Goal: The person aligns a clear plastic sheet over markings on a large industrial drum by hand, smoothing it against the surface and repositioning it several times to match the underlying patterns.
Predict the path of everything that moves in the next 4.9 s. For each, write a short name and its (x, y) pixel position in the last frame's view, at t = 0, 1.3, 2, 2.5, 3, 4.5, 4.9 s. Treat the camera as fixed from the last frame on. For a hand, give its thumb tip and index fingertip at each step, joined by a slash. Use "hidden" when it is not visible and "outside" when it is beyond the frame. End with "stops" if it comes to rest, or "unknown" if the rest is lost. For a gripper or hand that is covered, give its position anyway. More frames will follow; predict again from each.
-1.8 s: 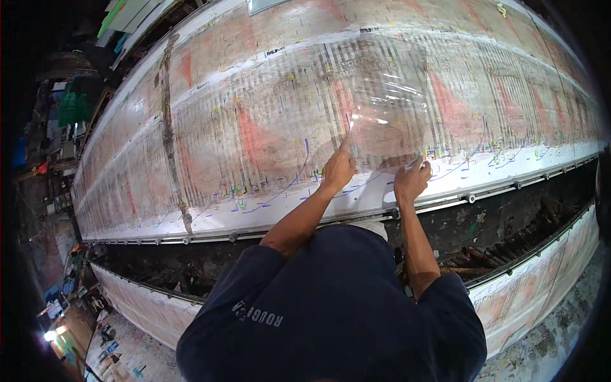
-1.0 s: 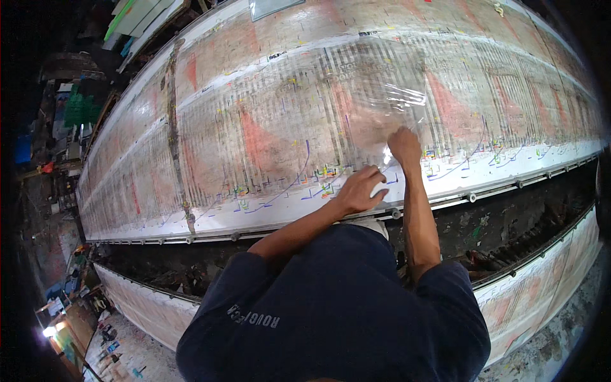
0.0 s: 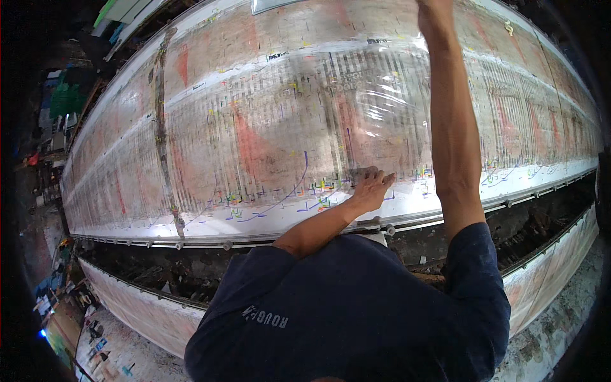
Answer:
stack of clear plastic sheets: (384, 113) (372, 127) (372, 127) (372, 127) (372, 127) (375, 118) (394, 121)
clear plastic sheet: (387, 72) (272, 144) (271, 149) (273, 153) (272, 154) hidden hidden
left hand: (380, 190)/(390, 174) (241, 166)/(239, 166) (241, 171)/(238, 174) (241, 172)/(238, 175) (241, 175)/(237, 176) (340, 161)/(325, 148) (358, 152)/(345, 148)
right hand: outside (311, 183)/(315, 182) (310, 193)/(315, 189) (312, 191)/(316, 188) (309, 193)/(317, 189) (400, 174)/(420, 171) (423, 161)/(424, 146)

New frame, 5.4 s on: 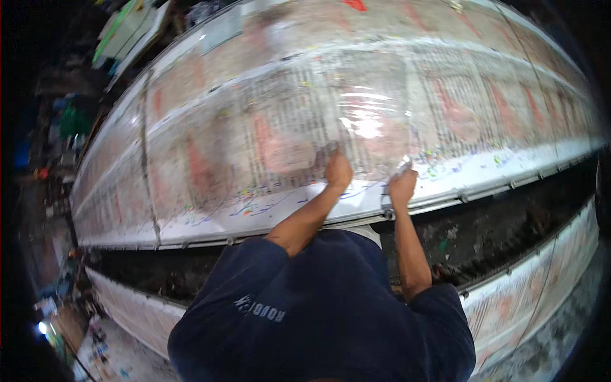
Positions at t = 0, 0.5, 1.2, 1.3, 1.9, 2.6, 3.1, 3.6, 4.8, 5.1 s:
stack of clear plastic sheets: (372, 113) (377, 117) (379, 118) (377, 119) (378, 119) (381, 119) (381, 115) (381, 111) (386, 119) (386, 119)
clear plastic sheet: hidden hidden hidden hidden hidden hidden hidden (368, 114) (356, 120) (334, 137)
left hand: (343, 163)/(336, 142) (348, 165)/(336, 142) (339, 150)/(346, 159) (340, 151)/(346, 158) (343, 153)/(347, 157) (345, 154)/(349, 158) (351, 118)/(354, 123) (348, 113)/(352, 115) (262, 115)/(262, 111) (264, 154)/(267, 154)
right hand: (398, 175)/(411, 164) (395, 176)/(406, 165) (345, 164)/(357, 164) (345, 165)/(356, 164) (349, 161)/(356, 164) (352, 160)/(356, 163) (363, 162)/(362, 162) (364, 164)/(365, 165) (487, 156)/(488, 156) (446, 164)/(452, 161)

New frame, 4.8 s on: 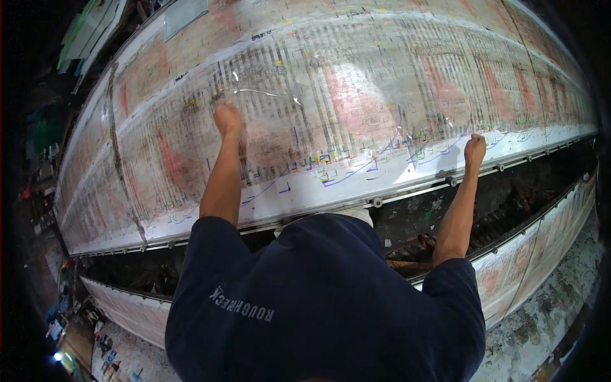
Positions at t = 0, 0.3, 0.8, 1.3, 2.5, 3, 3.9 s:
clear plastic sheet: (329, 100) (307, 120) (264, 129) (258, 133) (250, 145) (249, 144) (260, 129)
left hand: (226, 105)/(226, 100) (234, 145)/(237, 144) (251, 172)/(249, 166) (229, 127)/(231, 127) (211, 130)/(207, 132) (211, 131)/(208, 133) (246, 126)/(232, 109)
right hand: (470, 132)/(472, 132) (428, 141)/(434, 138) (296, 161)/(309, 154) (309, 171)/(310, 172) (289, 175)/(299, 171) (292, 174)/(302, 170) (295, 176)/(296, 154)

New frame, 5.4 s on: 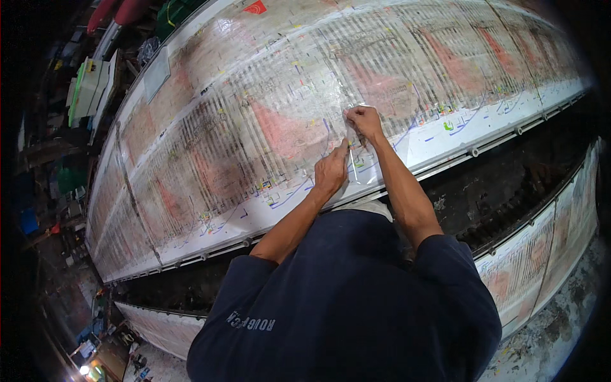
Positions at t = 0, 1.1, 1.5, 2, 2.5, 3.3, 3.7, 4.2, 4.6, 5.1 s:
stack of clear plastic sheets: (382, 97) (373, 95) (372, 94) (373, 93) (379, 96) (363, 86) stops
clear plastic sheet: hidden hidden hidden hidden hidden (319, 110) (287, 122) (290, 120) (291, 131) (258, 146)
left hand: (342, 161)/(343, 139) (341, 162)/(346, 143) (342, 162)/(347, 143) (345, 159)/(350, 144) (344, 113)/(341, 115) (301, 114)/(303, 119) (274, 136)/(275, 135) (216, 126)/(217, 124) (215, 160)/(215, 159) (230, 174)/(228, 175)
right hand: (343, 112)/(345, 116) (343, 117)/(344, 119) (339, 115)/(343, 119) (343, 118)/(346, 120) (346, 116)/(347, 123) (322, 109)/(331, 103) (317, 168)/(318, 163) (398, 62)/(404, 70) (444, 118)/(453, 118) (287, 183)/(296, 176)

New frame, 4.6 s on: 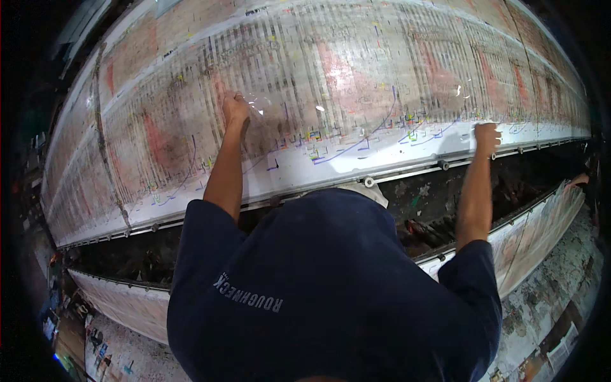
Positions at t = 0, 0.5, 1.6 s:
clear plastic sheet: (353, 84) (308, 88) (316, 88)
left hand: (238, 91)/(236, 91) (257, 111)/(253, 112) (277, 88)/(270, 91)
right hand: (482, 125)/(488, 128) (334, 136)/(341, 132) (362, 136)/(369, 133)

